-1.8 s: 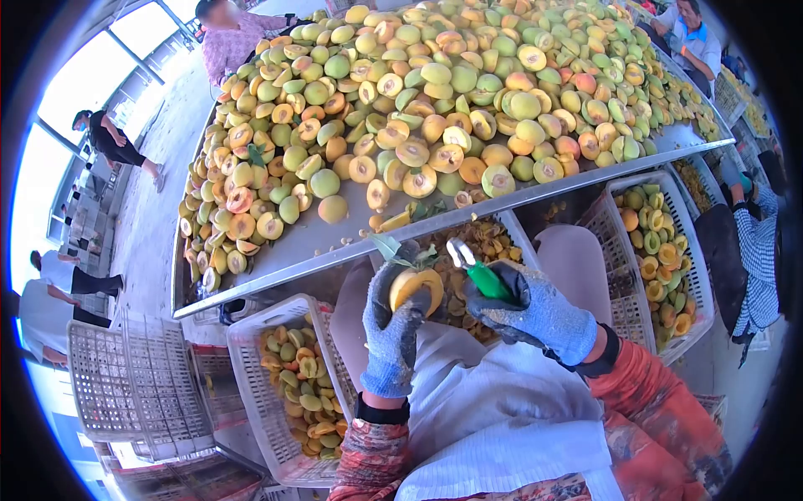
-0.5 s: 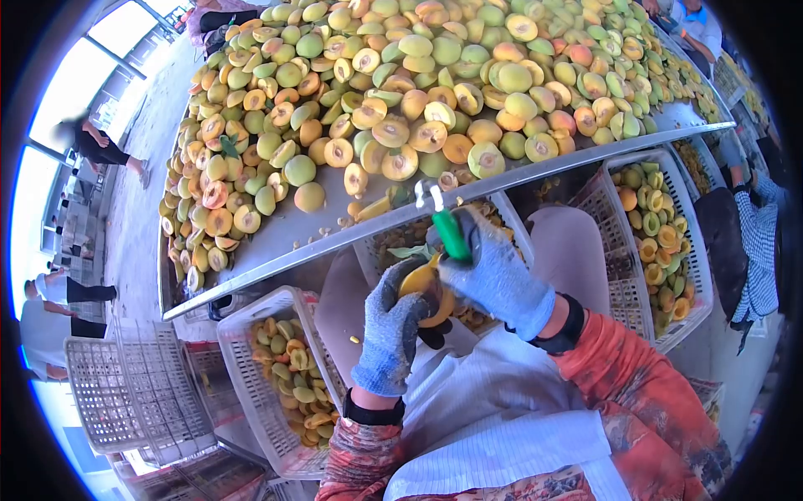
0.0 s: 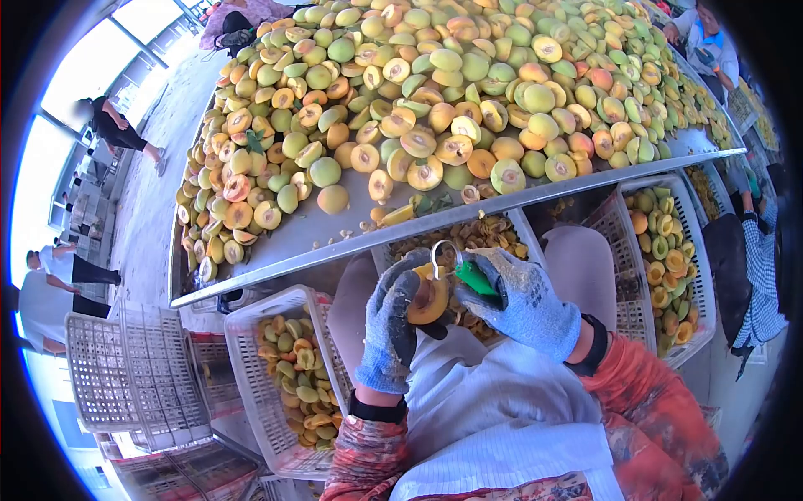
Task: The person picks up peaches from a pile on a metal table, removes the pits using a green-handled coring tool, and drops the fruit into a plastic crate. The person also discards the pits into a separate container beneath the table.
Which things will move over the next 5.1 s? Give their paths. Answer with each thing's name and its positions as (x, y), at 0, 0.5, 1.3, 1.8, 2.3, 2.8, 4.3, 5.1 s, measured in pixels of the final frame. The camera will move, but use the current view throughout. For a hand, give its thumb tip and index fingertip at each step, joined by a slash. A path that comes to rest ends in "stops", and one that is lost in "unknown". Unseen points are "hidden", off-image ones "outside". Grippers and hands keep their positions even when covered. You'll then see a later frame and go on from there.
green-handled coring tool: (469, 273) (453, 275) (446, 303) (442, 332) (445, 326) (451, 319) (447, 302) (437, 296)
yellow peach half: (427, 296) (442, 295) (422, 299) (421, 314) (427, 311) (429, 302) (431, 274) (424, 261)
left hand: (409, 282)/(420, 257) (449, 310)/(442, 267) (403, 284)/(415, 265) (399, 308)/(400, 282) (405, 298)/(404, 279) (429, 276)/(427, 265) (418, 243)/(423, 236) (406, 235)/(414, 227)
right hand: (466, 294)/(465, 259) (456, 301)/(450, 269) (446, 329)/(459, 302) (432, 352)/(434, 345) (442, 336)/(437, 330) (450, 347)/(448, 313) (445, 338)/(432, 312) (438, 328)/(429, 307)

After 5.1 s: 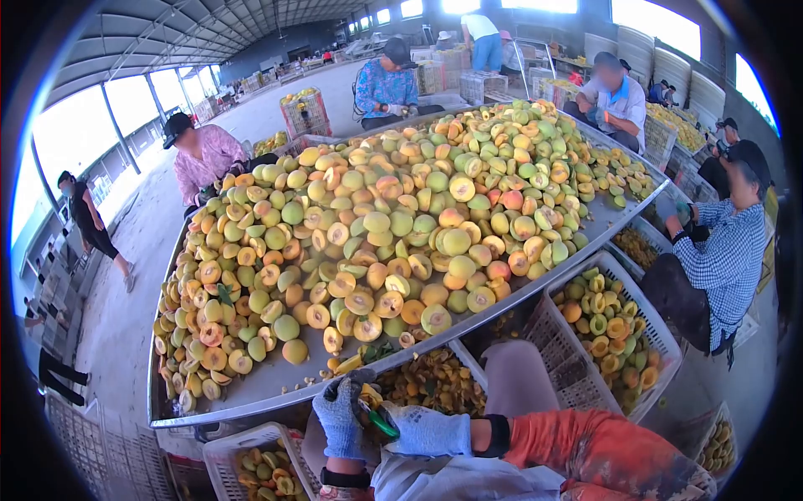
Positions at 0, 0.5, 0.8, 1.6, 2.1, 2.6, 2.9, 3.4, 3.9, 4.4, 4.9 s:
green-handled coring tool: (383, 422) (385, 423) (387, 424) (394, 417) (390, 416) (424, 390) (393, 409) (382, 434) (422, 403) (428, 392) (376, 410)
yellow peach half: (370, 398) (373, 399) (378, 396) (381, 396) (377, 392) (343, 395) (359, 401) (360, 416) (282, 472) hidden hidden
orange peach half: (333, 339) (333, 339) (333, 339) (333, 339) (333, 339) (333, 339) (333, 339) (333, 339) (333, 339) (335, 334) (344, 402)
left hand: (353, 381)/(359, 375) (355, 385)/(361, 374) (361, 379)/(369, 372) (361, 378)/(364, 371) (354, 372)/(365, 364) (316, 383)/(336, 374) (335, 385)/(352, 378) (337, 398)/(348, 383) (272, 453)/(262, 443) (343, 343)/(322, 326) (320, 384)/(338, 376)
right hand: (388, 444)/(379, 431) (386, 450)/(373, 439) (386, 451)/(376, 435) (393, 439)/(391, 430) (390, 438)/(385, 431) (429, 403)/(430, 381) (402, 422)/(403, 405) (404, 445)/(390, 424) (430, 415)/(428, 397) (431, 408)/(432, 384) (383, 426)/(388, 405)

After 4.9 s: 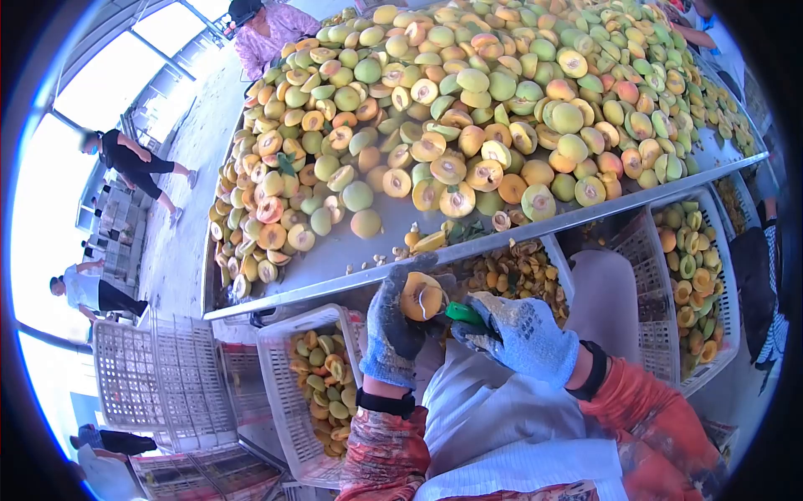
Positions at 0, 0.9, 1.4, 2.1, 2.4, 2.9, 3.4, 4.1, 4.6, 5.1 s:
green-handled coring tool: (460, 313) (474, 357) (487, 308) (445, 359) (440, 364) (456, 393) (509, 338) (502, 308) (511, 297) (533, 287)
orange peach half: (420, 297) (445, 351) (430, 353) (407, 355) (405, 359) (420, 367) (493, 304) hidden hidden hidden
yellow peach scrap: (429, 242) (429, 242) (429, 242) (429, 242) (429, 242) (429, 242) (429, 242) (429, 242) (416, 222) (480, 317)
left hand: (393, 270)/(416, 259) (425, 322)/(432, 302) (461, 332)/(463, 303) (378, 322)/(400, 303) (376, 326)/(405, 309) (418, 339)/(418, 314) (484, 263)/(505, 267) (408, 243)/(393, 238) (423, 228)/(422, 212) (386, 267)/(380, 245)
right hand: (466, 337)/(477, 309) (482, 377)/(481, 361) (491, 337)/(477, 309) (450, 385)/(462, 358) (442, 391)/(455, 362) (455, 379)/(443, 407) (513, 339)/(486, 357) (503, 325)/(517, 311) (510, 315)/(520, 303) (528, 313)/(529, 298)

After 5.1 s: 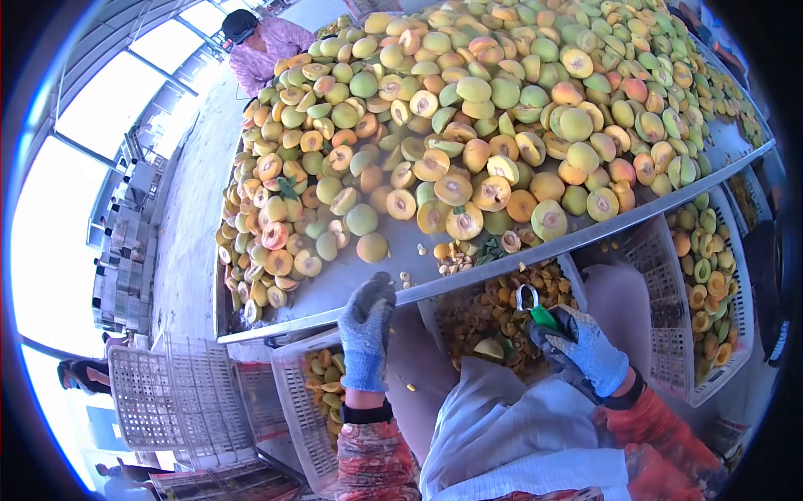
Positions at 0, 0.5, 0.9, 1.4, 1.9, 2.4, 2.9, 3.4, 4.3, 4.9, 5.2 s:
green-handled coring tool: (543, 317) (532, 306) (488, 354) (497, 370) (487, 384) (489, 396) (493, 410) (495, 374) (496, 394) (533, 343) (515, 341)
yellow-orange peach half: (371, 248) (370, 242) (424, 324) (433, 356) (456, 367) (461, 387) (470, 386) (471, 358) (476, 366) (449, 332) (486, 354)
left hand: (392, 301)/(385, 278) (379, 247)/(361, 238) (387, 314)/(422, 300) (408, 339)/(429, 325) (429, 355)/(459, 334) (455, 364)/(471, 355) (469, 366)/(477, 356) (452, 334)/(471, 324) (473, 344)/(479, 330) (466, 332)/(438, 297) (483, 376)/(480, 312)
right hand: (537, 345)/(540, 326) (532, 327)/(534, 298) (492, 376)/(500, 349) (499, 388)/(497, 372) (493, 405)/(499, 380) (491, 415)/(507, 389) (496, 426)/(490, 420) (498, 392)/(506, 366) (496, 417)/(492, 412) (530, 346)/(518, 347) (504, 360)/(498, 338)

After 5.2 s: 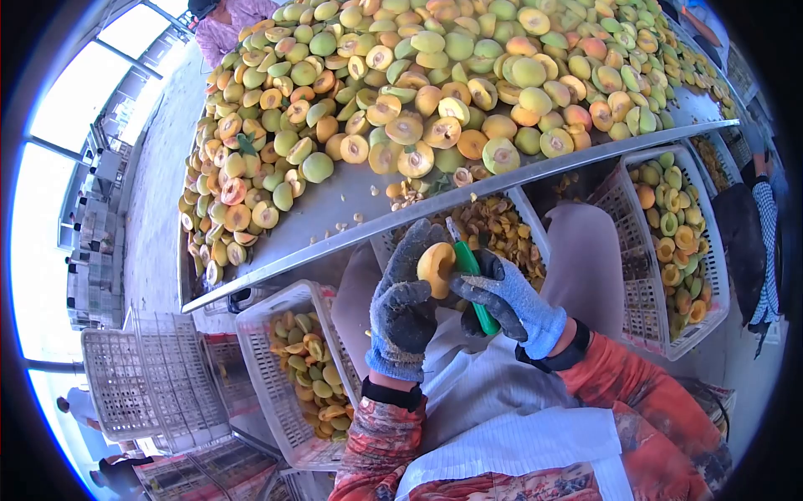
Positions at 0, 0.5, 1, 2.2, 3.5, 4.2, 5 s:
green-handled coring tool: (467, 261) (457, 284) (453, 298) (490, 249) (440, 325) (434, 321) (431, 352)
yellow-orange peach half: (435, 269) (420, 277) (423, 277) hidden hidden hidden hidden
large yellow peach half: (415, 160) (415, 160) (415, 160) (417, 159) (408, 317) (407, 310) (408, 321)
left hand: (432, 286)/(426, 226) (406, 260)/(427, 243) (403, 253)/(424, 231) (402, 169)/(384, 165) (381, 297)/(412, 284) (387, 285)/(408, 280) (381, 298)/(391, 285)
right hand: (456, 278)/(450, 260) (458, 302)/(463, 274) (454, 317)/(463, 290) (489, 270)/(492, 246) (448, 346)/(449, 308) (456, 340)/(441, 297) (435, 387)/(433, 373)

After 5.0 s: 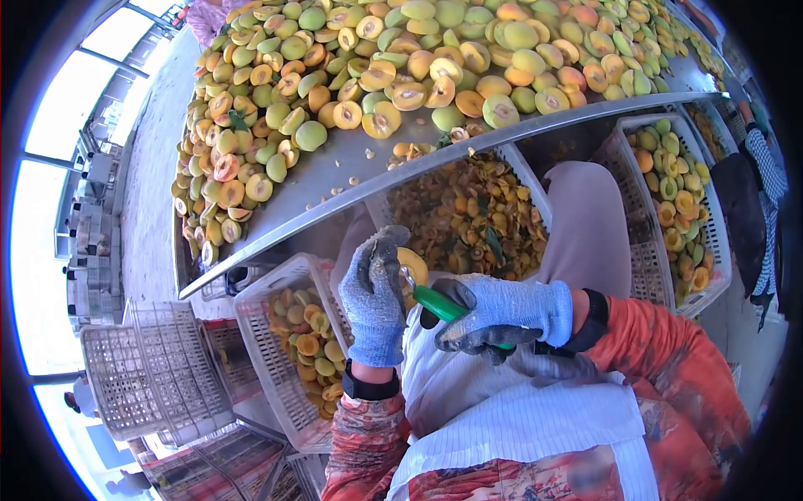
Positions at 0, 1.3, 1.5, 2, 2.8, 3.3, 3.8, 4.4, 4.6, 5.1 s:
green-handled coring tool: (437, 303) (492, 208) (473, 213) (456, 216) (433, 270) (436, 282) (478, 225) (479, 225) (485, 209) (452, 207)
large yellow peach half: (410, 274) (392, 209) (398, 208) (403, 221) (402, 244) (411, 254) (396, 236) hidden hidden hidden
yellow-green peach half: (381, 120) (381, 120) (381, 120) (381, 120) (381, 120) (381, 120) (381, 120) (381, 120) (383, 116) (383, 185)
left hand: (381, 249)/(390, 238) (352, 206)/(377, 187) (363, 207)/(394, 191) (398, 216)/(414, 195) (372, 220)/(396, 201) (379, 231)/(400, 215) (362, 204)/(393, 198) (315, 168)/(310, 156) (392, 123)/(365, 103) (367, 180)/(373, 168)
right hand: (444, 340)/(440, 326) (483, 234)/(484, 217) (469, 231)/(465, 226) (453, 240)/(448, 230) (454, 280)/(437, 252) (453, 295)/(439, 271) (470, 254)/(472, 228) (478, 244)/(479, 209) (488, 230)/(489, 195) (455, 227)/(460, 199)

